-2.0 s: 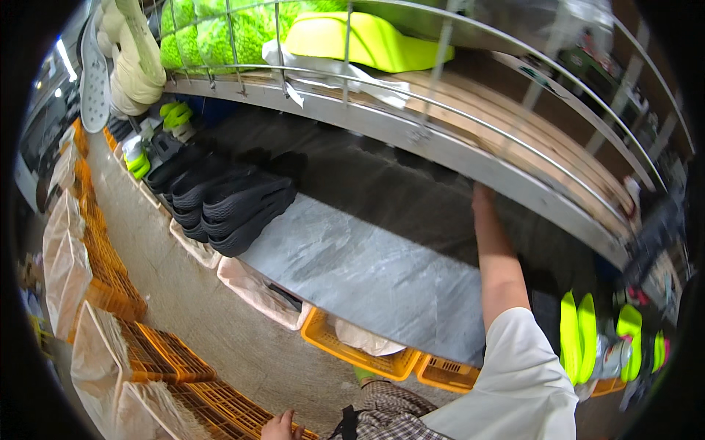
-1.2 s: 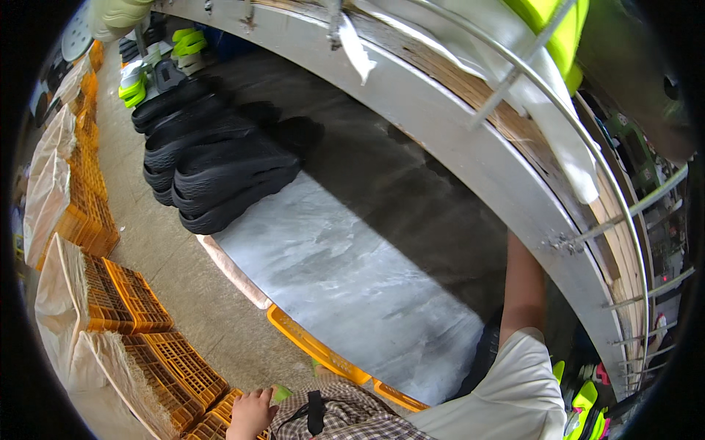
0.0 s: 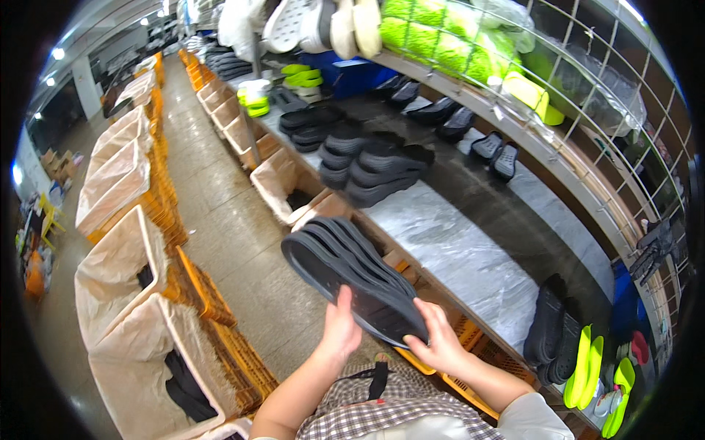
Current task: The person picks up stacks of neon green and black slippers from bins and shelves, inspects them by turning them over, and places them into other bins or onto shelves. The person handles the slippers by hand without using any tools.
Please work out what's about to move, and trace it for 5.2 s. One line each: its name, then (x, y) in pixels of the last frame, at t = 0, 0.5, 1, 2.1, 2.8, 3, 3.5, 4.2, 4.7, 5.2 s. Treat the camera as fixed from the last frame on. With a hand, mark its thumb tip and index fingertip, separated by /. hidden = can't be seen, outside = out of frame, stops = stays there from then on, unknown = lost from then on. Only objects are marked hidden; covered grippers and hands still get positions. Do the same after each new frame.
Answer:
first pair of black slipper soles: (344, 293) (294, 326) (342, 313) (371, 285) (358, 307) (439, 278) (487, 273) stops
second pair of black slipper soles: (363, 267) (313, 310) (302, 327) (282, 335) (313, 324) (306, 321) (323, 310) (305, 320) (324, 318) (474, 287)
left hand: (346, 289)/(354, 276) (296, 313)/(321, 298) (312, 308)/(326, 294) (278, 318)/(299, 301) (298, 306)/(322, 295) (297, 306)/(329, 296) (309, 298)/(341, 283) (298, 301)/(318, 293) (315, 301)/(328, 285) (387, 309)/(375, 276)
right hand: (404, 346)/(418, 299) (355, 353)/(357, 311) (361, 312)/(351, 293) (417, 312)/(378, 280) (378, 348)/(377, 297) (470, 297)/(429, 279) (500, 280)/(493, 277) (432, 320)/(405, 292) (377, 352)/(374, 310) (455, 320)/(478, 294)

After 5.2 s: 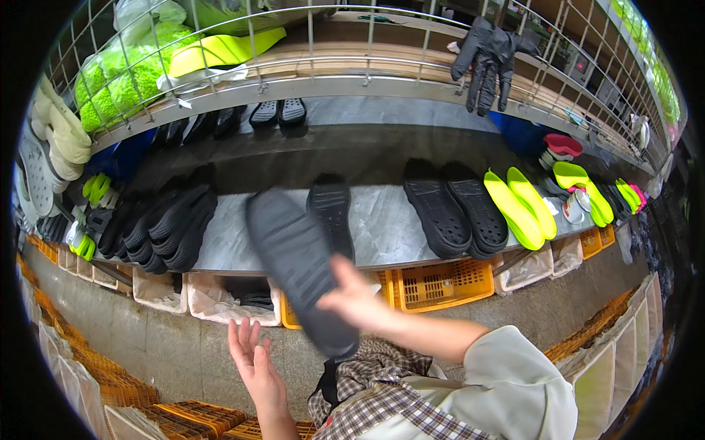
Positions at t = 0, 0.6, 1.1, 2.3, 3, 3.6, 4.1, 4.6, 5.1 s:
first pair of black slipper soles: (331, 211) (331, 211) (336, 212) hidden (324, 234) stops
second pair of black slipper soles: (300, 271) (376, 223) (367, 225) stops
third pair of black slipper soles: (264, 113) (264, 113) (264, 113) (280, 120) (187, 181) (136, 395) (132, 375) (142, 388) (129, 335)
fourth pair of black slipper soles: (292, 112) (292, 112) (292, 112) (287, 117) (194, 156) (121, 379) (130, 404) (129, 405) (140, 411)
left hand: (257, 346)/(229, 325) (234, 398)/(231, 392) (227, 384)/(226, 380) (224, 348)/(226, 350) (186, 339)/(181, 327) (129, 389)/(136, 366) (131, 392)/(133, 372) (141, 395)/(142, 379) (144, 406)/(143, 387)
right hand: (326, 300)/(331, 256) (382, 211)/(394, 194) (327, 254)/(329, 236) (292, 110)/(293, 115) (241, 164)/(231, 174) (162, 408)/(134, 365) (150, 389)/(129, 363) (141, 401)/(139, 385) (124, 329)/(123, 331)

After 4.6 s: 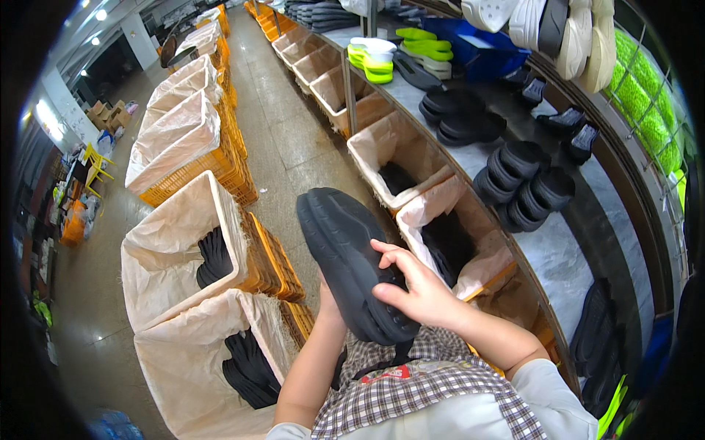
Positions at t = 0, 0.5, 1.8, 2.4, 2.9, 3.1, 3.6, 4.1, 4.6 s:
third pair of black slipper soles: (361, 262) (441, 225) (566, 266) (563, 251) stops
fourth pair of black slipper soles: (336, 269) (334, 283) (401, 254) (392, 247) (351, 267) (347, 269) (407, 261) (590, 298) (572, 289)
left hand: (329, 252)/(353, 244) (326, 268)/(356, 258) (385, 242)/(419, 246) (380, 249)/(400, 249) (339, 250)/(368, 242) (334, 250)/(360, 240) (415, 266)/(373, 244) (426, 286)/(423, 267) (436, 290)/(436, 278)
right hand: (376, 292)/(384, 269) (471, 229)/(439, 213) (574, 275)/(567, 268) (399, 326)/(416, 267) (498, 273)/(470, 244) (489, 281)/(463, 245) (408, 333)/(446, 270) (584, 319)/(600, 302) (595, 275)/(608, 270)

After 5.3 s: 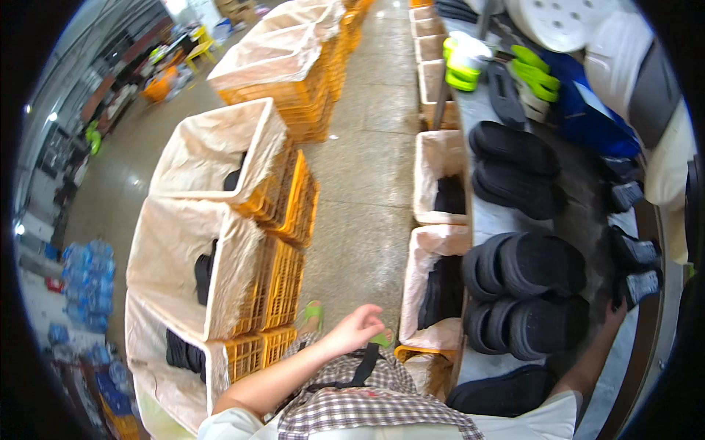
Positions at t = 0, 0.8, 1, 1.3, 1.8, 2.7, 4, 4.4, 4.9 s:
fourth pair of black slipper soles: (482, 433) outside stops
stack of three black soles: (639, 286) (562, 330) (395, 279) (284, 226) (264, 240) (284, 245) (305, 295) (308, 295) (309, 291)
left hand: (379, 328)/(377, 313) (340, 254)/(341, 231) (319, 264)/(340, 231) (279, 214)/(318, 215) (270, 224)/(298, 217) (263, 238)/(288, 236) (304, 274)/(327, 284) (308, 278)/(328, 284) (325, 261)/(342, 255)
right hand: (627, 298)/(622, 298) outside/(553, 403) (398, 421)/(443, 378) (273, 341)/(309, 289) (264, 303)/(296, 266) (307, 300)/(308, 268) (323, 309)/(335, 287) (332, 303)/(333, 286) (386, 331)/(398, 318)

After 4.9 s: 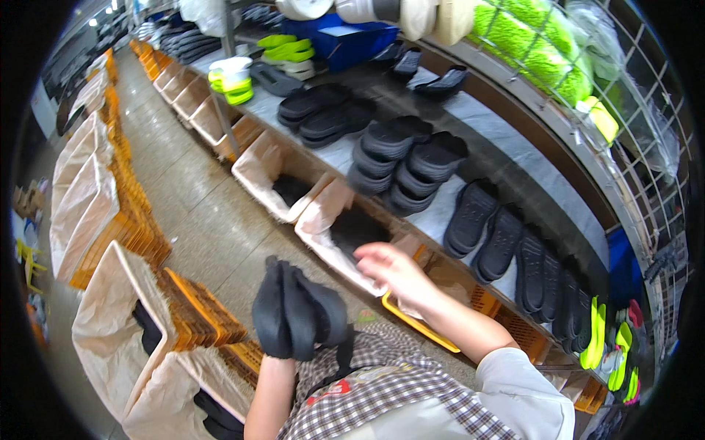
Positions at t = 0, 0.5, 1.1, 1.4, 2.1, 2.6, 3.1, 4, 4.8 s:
stack of three black soles: (295, 311) (293, 312) (291, 311) (279, 300) (211, 361) (163, 359) (161, 361) (152, 364) (153, 366)
stack of two black soles: (432, 164) (431, 165) (469, 163) (414, 226) (233, 334) (178, 345) (161, 353) stops
left hand: (280, 279)/(284, 264) (270, 279)/(273, 261) (270, 302)/(278, 289) (279, 313)/(245, 305) (220, 361)/(197, 357) (164, 364)/(171, 350) (144, 378)/(149, 365) (162, 374)/(153, 364) (155, 376)/(158, 368)
right hand: (366, 261)/(361, 253) (461, 138)/(460, 152) (507, 139)/(502, 138) (429, 170)/(421, 166) (224, 324)/(230, 339) (150, 333)/(167, 341) (141, 344)/(162, 327) (141, 357)/(136, 340) (144, 345)/(144, 328)

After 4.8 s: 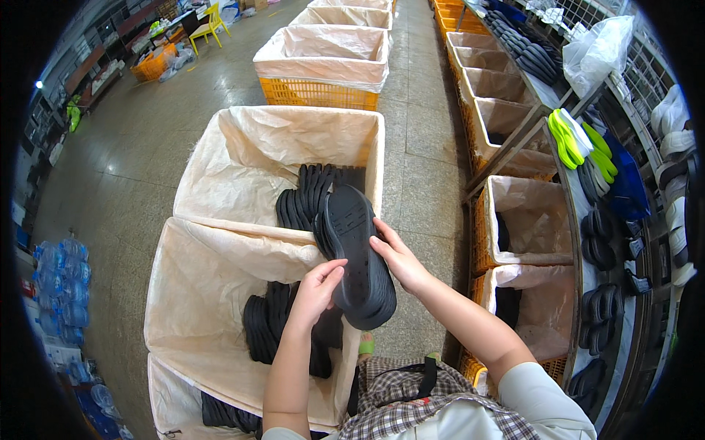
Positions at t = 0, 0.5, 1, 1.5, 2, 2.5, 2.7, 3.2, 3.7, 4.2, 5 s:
stack of two black soles: (357, 253) (362, 275) stops
stack of three black soles: (637, 283) (637, 283) (637, 283) (620, 282) (625, 291) (642, 276) (613, 281) (556, 285) (542, 296) (556, 294) (550, 316)
left hand: (340, 268)/(346, 263) (303, 276)/(295, 257) (500, 349)/(510, 324) (542, 338)/(546, 318) (541, 335)/(538, 316) (553, 321)/(555, 300) (577, 305)/(575, 272) (545, 277)/(551, 279) (534, 285)/(543, 290) (543, 304)/(546, 288) (525, 310)/(526, 297)
right hand: (373, 238)/(375, 221) (403, 246)/(400, 232) (639, 305)/(638, 302) (627, 288)/(619, 288) (629, 294)/(624, 293) (640, 328)/(635, 317) (617, 341)/(611, 323) (556, 346)/(569, 314) (564, 320)/(556, 303) (545, 343)/(556, 304) (558, 348)/(548, 324)

